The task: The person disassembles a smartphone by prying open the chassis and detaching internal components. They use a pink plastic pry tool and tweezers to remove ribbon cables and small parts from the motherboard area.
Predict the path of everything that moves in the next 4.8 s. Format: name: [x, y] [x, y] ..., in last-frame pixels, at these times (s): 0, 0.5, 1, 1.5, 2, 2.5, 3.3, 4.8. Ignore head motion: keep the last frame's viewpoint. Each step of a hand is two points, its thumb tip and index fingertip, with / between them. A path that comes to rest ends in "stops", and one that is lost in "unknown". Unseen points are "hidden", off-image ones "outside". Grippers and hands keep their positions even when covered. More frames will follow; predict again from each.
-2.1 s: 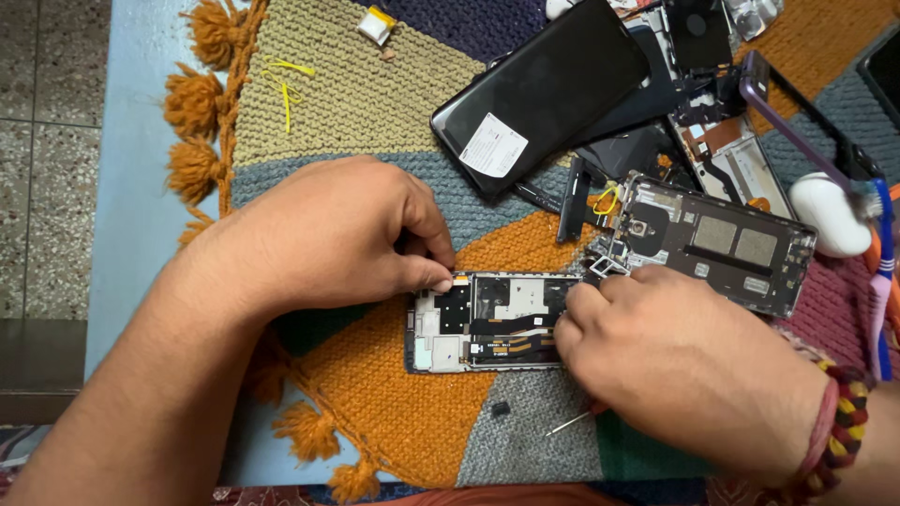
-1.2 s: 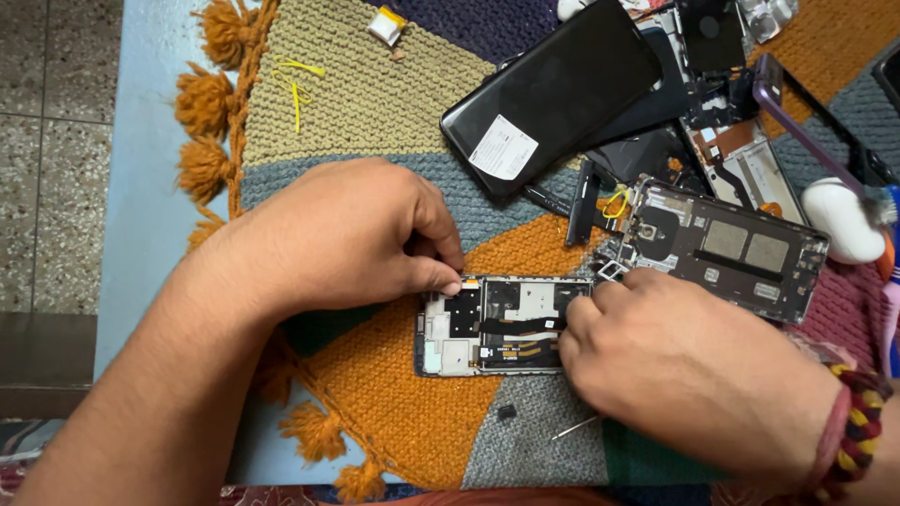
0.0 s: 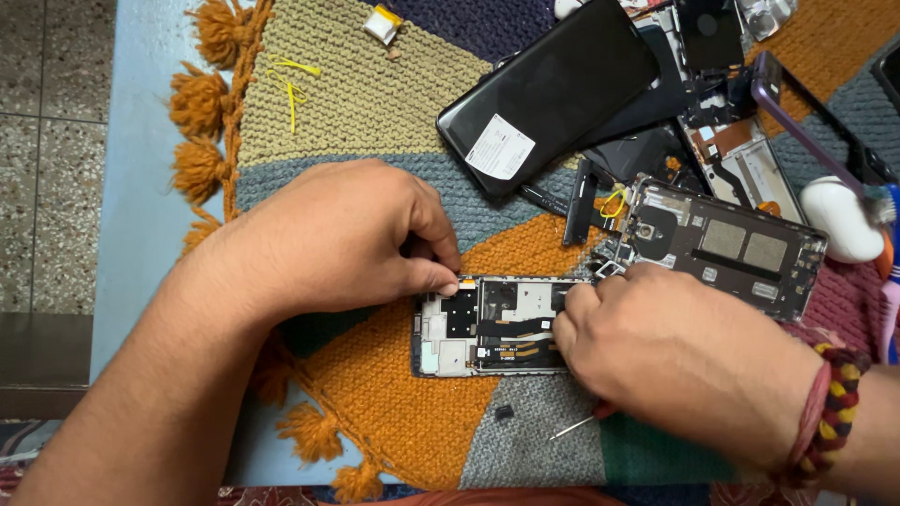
left hand: [450, 294]/[454, 265] [443, 289]/[451, 267] [452, 292]/[454, 267] [450, 294]/[454, 265] [454, 289]/[455, 264] [450, 289]/[457, 261] [449, 291]/[453, 262] [479, 324]/[458, 296]
right hand: [599, 378]/[598, 330] [605, 390]/[607, 346] [603, 389]/[604, 328] [616, 373]/[610, 345] [596, 365]/[599, 336] [595, 356]/[604, 333] [607, 380]/[607, 329] [681, 424]/[694, 372]

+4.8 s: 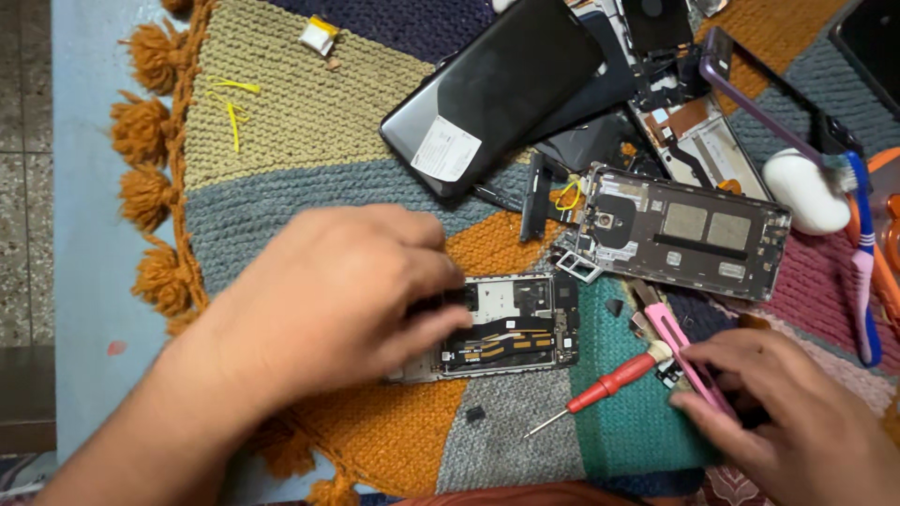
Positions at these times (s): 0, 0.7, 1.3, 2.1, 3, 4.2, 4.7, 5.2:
pink utility knife: [692, 361] [749, 427] [718, 380] [680, 383] [662, 384] [673, 393] [661, 392] [661, 404]
left hand: [456, 326]/[434, 300] [422, 256]/[405, 242] [475, 357]/[449, 334] [470, 362]/[453, 340] [473, 363]/[458, 340] [470, 356]/[456, 337] [467, 358]/[466, 339] [469, 357]/[468, 338]
right hand: [677, 409]/[686, 356] [753, 452]/[738, 364] [689, 399]/[608, 361] [671, 374]/[585, 329] [635, 400]/[583, 333] [664, 407]/[585, 363] [657, 408]/[574, 358] [649, 434]/[589, 348]

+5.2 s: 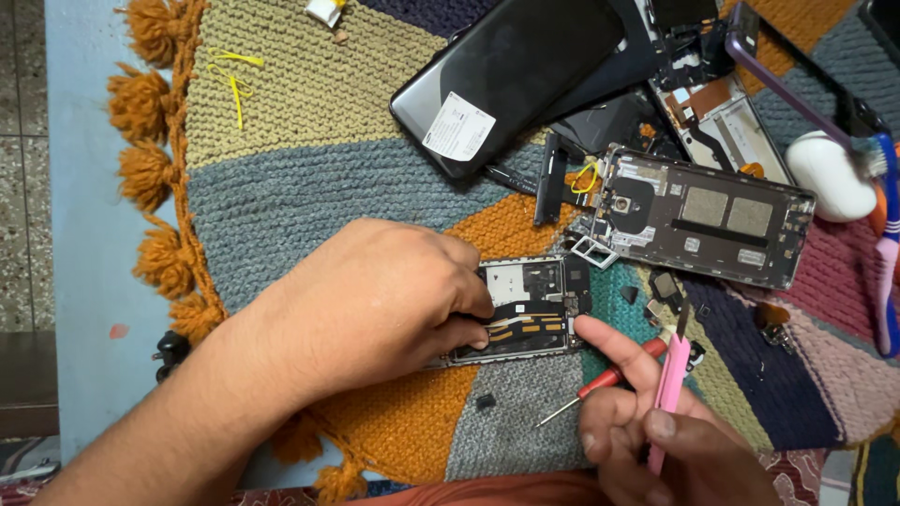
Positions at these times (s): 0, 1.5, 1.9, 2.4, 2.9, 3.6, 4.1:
pink utility knife: [668, 394] [738, 374] [601, 329] [600, 315] [652, 288] [818, 286] [715, 407]
small red screwdriver: [609, 377] [660, 361] [677, 351] [713, 329] stops
left hand: [476, 345]/[474, 325] [454, 320]/[445, 279] [451, 326]/[466, 272] [446, 325]/[462, 275] [448, 324]/[466, 274] [448, 322]/[463, 269] [450, 323]/[461, 268]
right hand: [656, 423]/[594, 337] [683, 382]/[681, 327] [594, 351]/[580, 308] [593, 334]/[579, 297] [671, 318]/[653, 226] [781, 308]/[766, 294] [626, 373]/[654, 360]

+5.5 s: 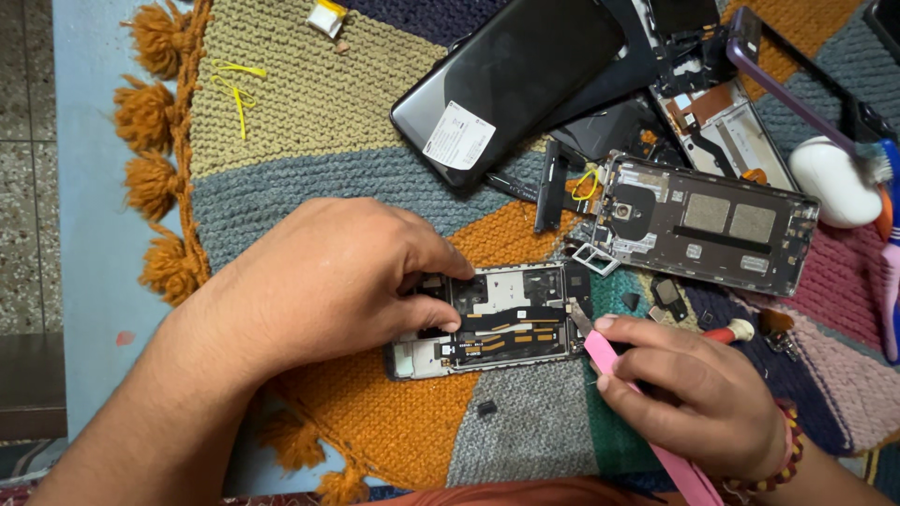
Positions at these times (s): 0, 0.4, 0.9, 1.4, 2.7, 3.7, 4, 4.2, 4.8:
pink utility knife: [655, 436] [654, 433] [677, 418] [747, 413] [698, 418] [686, 401] [692, 414] stops
right hand: [610, 392]/[609, 383] [612, 398]/[608, 384] [609, 377]/[637, 368] [682, 378]/[719, 364] [646, 415]/[588, 364] [641, 385]/[576, 360] [634, 413]/[588, 355] [627, 414]/[587, 352] [628, 412]/[583, 367]

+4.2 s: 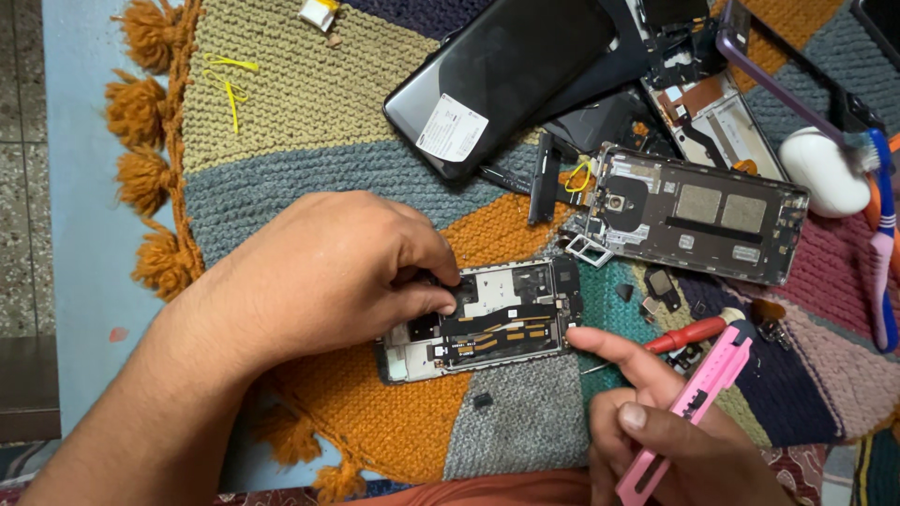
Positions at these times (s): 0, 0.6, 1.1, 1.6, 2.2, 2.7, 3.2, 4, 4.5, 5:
opened phone chassis with ribbon cables: [480, 316] [479, 320] [479, 319] [480, 318] [480, 319] [480, 321] [479, 320] [500, 316] [515, 326] [501, 344]
pink utility knife: [689, 412] [687, 409] [690, 415] [722, 426] [670, 449] [750, 445] [677, 453] [714, 440] [733, 421] [765, 405]
left hand: [446, 311]/[446, 283] [448, 312]/[448, 283] [447, 312]/[447, 284] [448, 312]/[448, 283] [448, 313]/[445, 288] [447, 313]/[447, 284] [443, 314]/[444, 286] [494, 338]/[456, 316] [502, 400]/[552, 260] [466, 385]/[558, 281]
right hand: [624, 409]/[583, 349] [624, 407]/[579, 364] [633, 413]/[585, 360] [616, 460]/[600, 342] [583, 450]/[576, 372] [671, 431]/[686, 409] [618, 431]/[640, 427] [636, 395]/[677, 391] [654, 382]/[695, 370] [658, 371]/[685, 350]

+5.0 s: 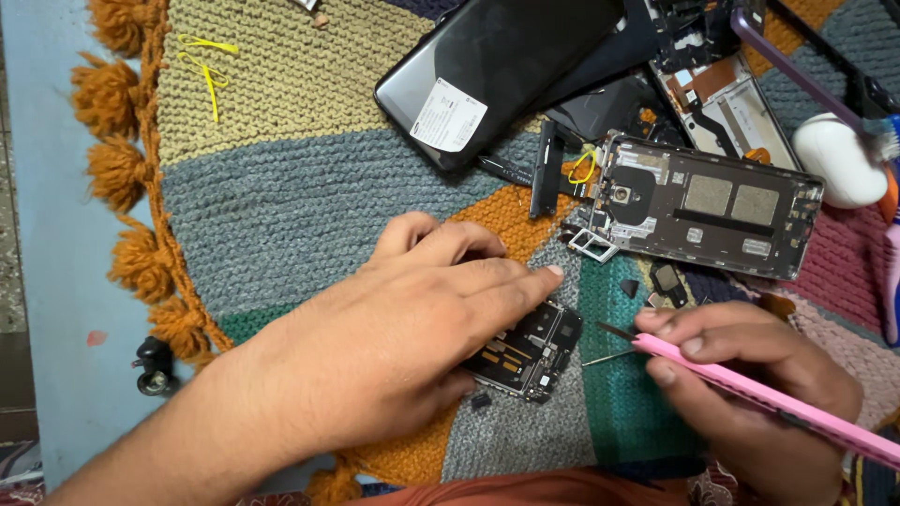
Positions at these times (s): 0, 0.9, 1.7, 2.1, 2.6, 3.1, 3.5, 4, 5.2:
opened phone chassis with ribbon cables: [499, 339] [506, 342] [538, 363] [542, 363] [536, 359] [504, 335] [493, 326] stops
pink utility knife: [766, 398] [774, 368] [774, 374] [767, 375] [769, 371] [785, 402] [706, 447] [694, 451] [673, 426]
left hand: [463, 380]/[558, 274] [485, 395]/[577, 277] [518, 356]/[619, 281] [516, 357]/[622, 289] [511, 352]/[619, 271] [489, 390]/[591, 239] [481, 398]/[573, 235] [487, 397]/[575, 238] [489, 397]/[576, 241]
right hand: [658, 364]/[686, 343] [672, 349]/[699, 331] [678, 356]/[700, 351] [663, 362]/[687, 353] [665, 356]/[681, 348] [675, 371]/[701, 356] [622, 409]/[643, 398] [613, 411]/[631, 399] [609, 392]/[596, 340]

